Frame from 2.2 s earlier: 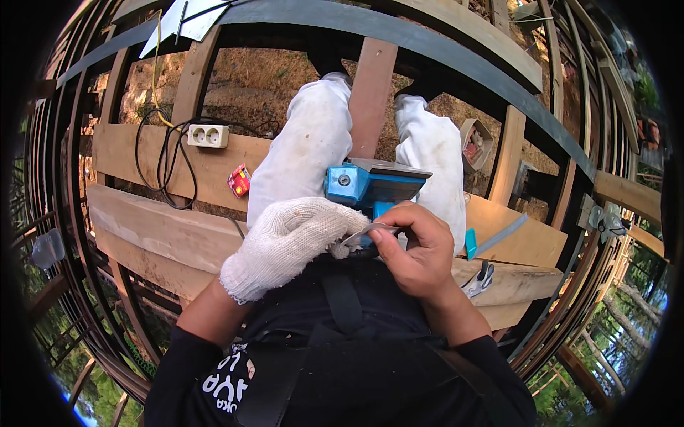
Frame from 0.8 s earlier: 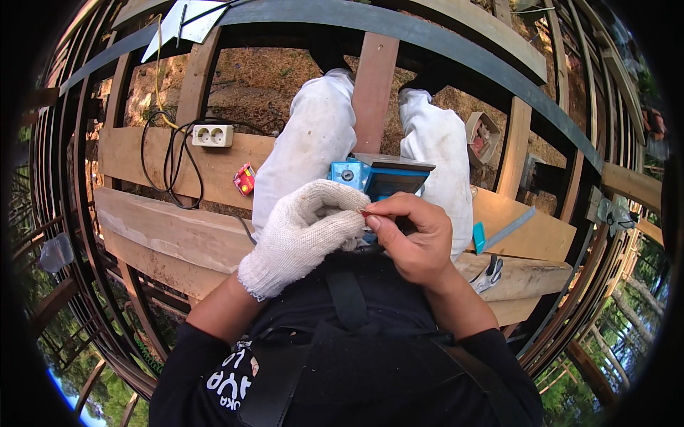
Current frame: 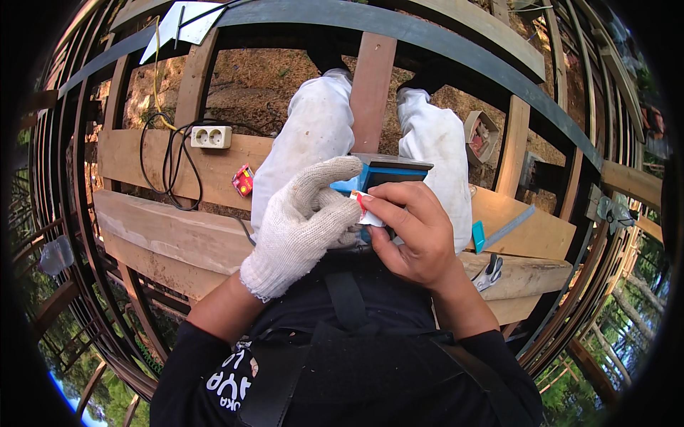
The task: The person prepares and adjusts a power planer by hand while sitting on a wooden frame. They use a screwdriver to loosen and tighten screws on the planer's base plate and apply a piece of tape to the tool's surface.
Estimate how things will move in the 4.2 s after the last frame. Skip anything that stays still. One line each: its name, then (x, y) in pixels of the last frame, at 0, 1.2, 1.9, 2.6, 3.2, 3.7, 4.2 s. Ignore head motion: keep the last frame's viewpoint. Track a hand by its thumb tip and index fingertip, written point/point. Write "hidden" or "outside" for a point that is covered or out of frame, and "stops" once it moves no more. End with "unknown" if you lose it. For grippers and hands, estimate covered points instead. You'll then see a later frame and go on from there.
red and white folded paper strip: (362, 204) (351, 207) (356, 205) (363, 211) (369, 204) (379, 217) (380, 222)
small white paper scrap: (373, 218) (375, 209) (397, 212) (399, 222) hidden hidden hidden
left hand: (355, 203)/(350, 173) (340, 182)/(357, 186) (348, 195)/(353, 180) (342, 197)/(364, 178) (358, 206)/(356, 188) (360, 216)/(364, 197) (364, 213)/(363, 214)
right hand: (370, 229)/(364, 201) (384, 214)/(386, 201) (392, 220)/(392, 189) (372, 213)/(376, 207) (379, 212)/(380, 205) (384, 217)/(375, 213) (382, 225)/(371, 213)

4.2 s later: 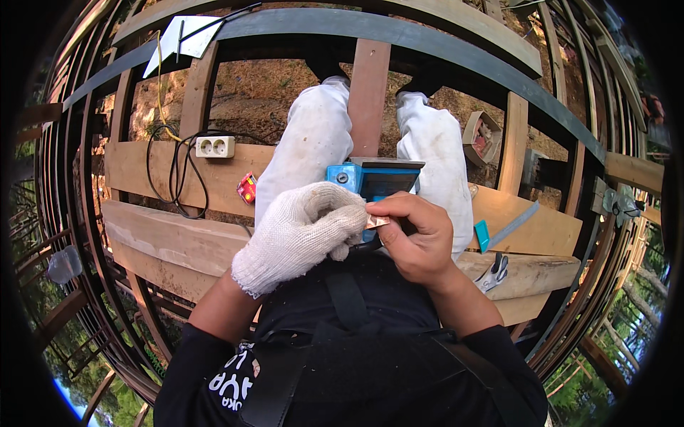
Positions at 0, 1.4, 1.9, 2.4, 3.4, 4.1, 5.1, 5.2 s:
red and white folded paper strip: (376, 221) hidden (405, 206) (396, 177) (382, 173) (377, 171) (386, 169) (387, 169)
left hand: (360, 212)/(361, 214) (369, 227)/(366, 216) (371, 219)/(374, 206) (346, 186)/(359, 165) (342, 193)/(360, 166) (350, 190)/(359, 166) (370, 185)/(371, 159) (370, 186)/(373, 161)
right hand: (379, 224)/(368, 213) (375, 222)/(379, 220) (402, 213)/(406, 204) (407, 187)/(406, 175) (397, 181)/(392, 170) (395, 184)/(387, 168) (405, 179)/(403, 166) (404, 179)/(403, 165)

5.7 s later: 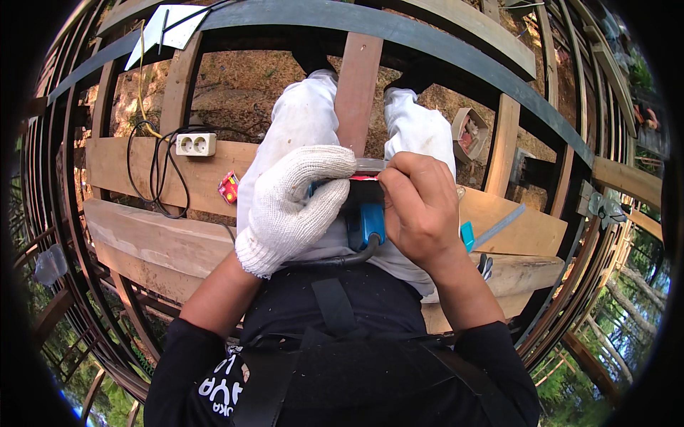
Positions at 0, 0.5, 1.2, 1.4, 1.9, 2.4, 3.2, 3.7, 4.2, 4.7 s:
blue power planer: (364, 199) (364, 200) (365, 195) (361, 195) (363, 203) (360, 194) (354, 190) (355, 194) (362, 202) (359, 204)
red and white folded paper strip: (363, 178) (363, 180) (364, 182) (362, 182) (360, 209) (353, 201) (337, 184) (345, 193) (358, 210) (354, 208)
left hand: (342, 186)/(344, 161) (350, 191)/(350, 172) (351, 200)/(329, 161) (346, 212)/(323, 162) (344, 227)/(333, 179) (337, 224)/(328, 177) (324, 216)/(325, 163) (325, 220)/(326, 166) (328, 223)/(334, 173) (327, 219)/(327, 172)
right hand: (389, 193)/(387, 176) (384, 198)/(382, 177) (381, 198)/(389, 171) (391, 202)/(398, 174) (395, 216)/(395, 201) (388, 214)/(392, 191) (376, 239)/(388, 216) (382, 209)/(391, 181) (389, 222)/(401, 200) (386, 222)/(399, 200)

